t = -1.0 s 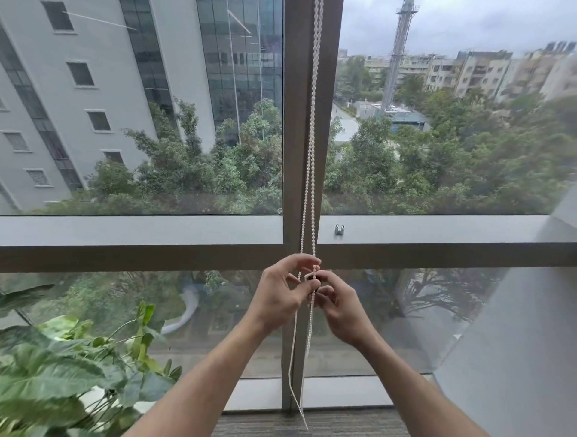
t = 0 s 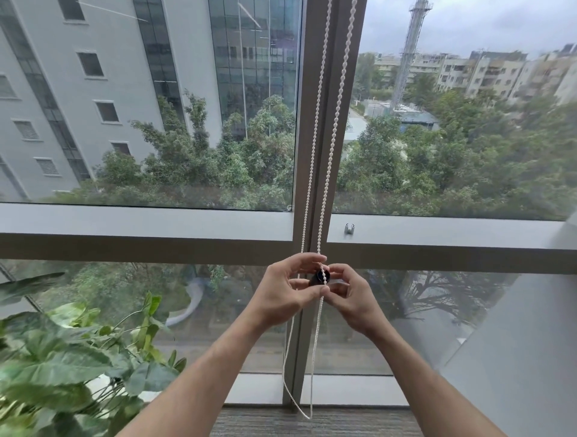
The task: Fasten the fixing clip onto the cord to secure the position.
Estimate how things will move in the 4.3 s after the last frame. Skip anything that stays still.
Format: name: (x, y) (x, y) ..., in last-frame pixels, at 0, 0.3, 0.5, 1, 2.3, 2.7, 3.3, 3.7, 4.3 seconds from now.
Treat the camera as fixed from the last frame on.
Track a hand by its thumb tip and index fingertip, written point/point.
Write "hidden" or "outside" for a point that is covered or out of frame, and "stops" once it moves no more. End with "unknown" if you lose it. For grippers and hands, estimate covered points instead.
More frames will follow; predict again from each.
white beaded blind cord: (320, 248) (315, 248) (308, 246) (309, 250) (310, 238) (308, 241) (314, 244) stops
small silver fixing clip: (349, 230) (349, 230) (349, 230) (349, 233) (324, 268) (315, 276) stops
black cord weight: (322, 276) (316, 275) (311, 276) (311, 284) (314, 270) (314, 281) (313, 293) (311, 296) (314, 290)
left hand: (328, 287)/(327, 256) (324, 286)/(322, 257) (317, 287)/(316, 257) (318, 295)/(315, 265) (326, 280)/(320, 252) (326, 284)/(323, 255) (327, 285)/(326, 259) (325, 287)/(326, 257) (324, 288)/(314, 257)
right hand: (316, 289)/(321, 271) (349, 238)/(353, 233) (344, 231)/(358, 218) (346, 238)/(347, 231) (324, 271)/(323, 253) (322, 271)/(306, 253) (322, 273)/(307, 257) (321, 279)/(307, 263) (314, 284)/(309, 262)

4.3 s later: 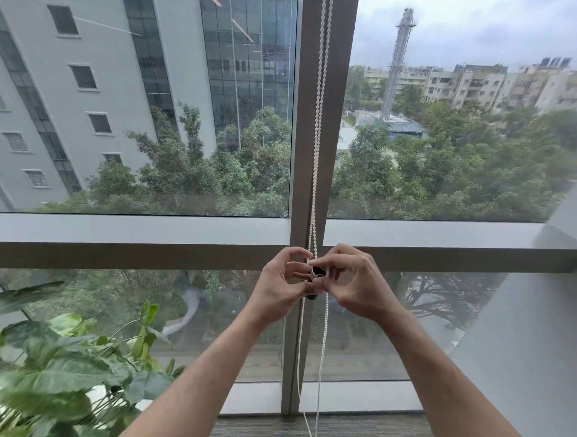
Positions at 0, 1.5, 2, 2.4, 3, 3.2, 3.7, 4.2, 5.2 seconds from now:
white beaded blind cord: (315, 245) (304, 287) (298, 315) (289, 335) (292, 366) (290, 372) (287, 389) (288, 389) (305, 310)
small silver fixing clip: (316, 274) (302, 359) (297, 395) (301, 419) (302, 429) (301, 431) outside outside (310, 433)
black cord weight: (314, 288) (319, 362) (314, 397) (313, 425) outside outside outside outside outside
left hand: (323, 286)/(313, 258) (307, 315)/(304, 310) (302, 350)/(305, 344) (300, 376)/(302, 373) (306, 400)/(308, 395) (304, 404)/(305, 399) (298, 405)/(298, 401) (299, 414)/(301, 411) (315, 324)/(317, 325)
right hand: (313, 283)/(308, 262) (311, 366)/(312, 358) (307, 404)/(305, 392) (305, 433)/(303, 422) outside/(305, 429) outside/(304, 431) outside outside/(287, 435) (300, 350)/(300, 352)

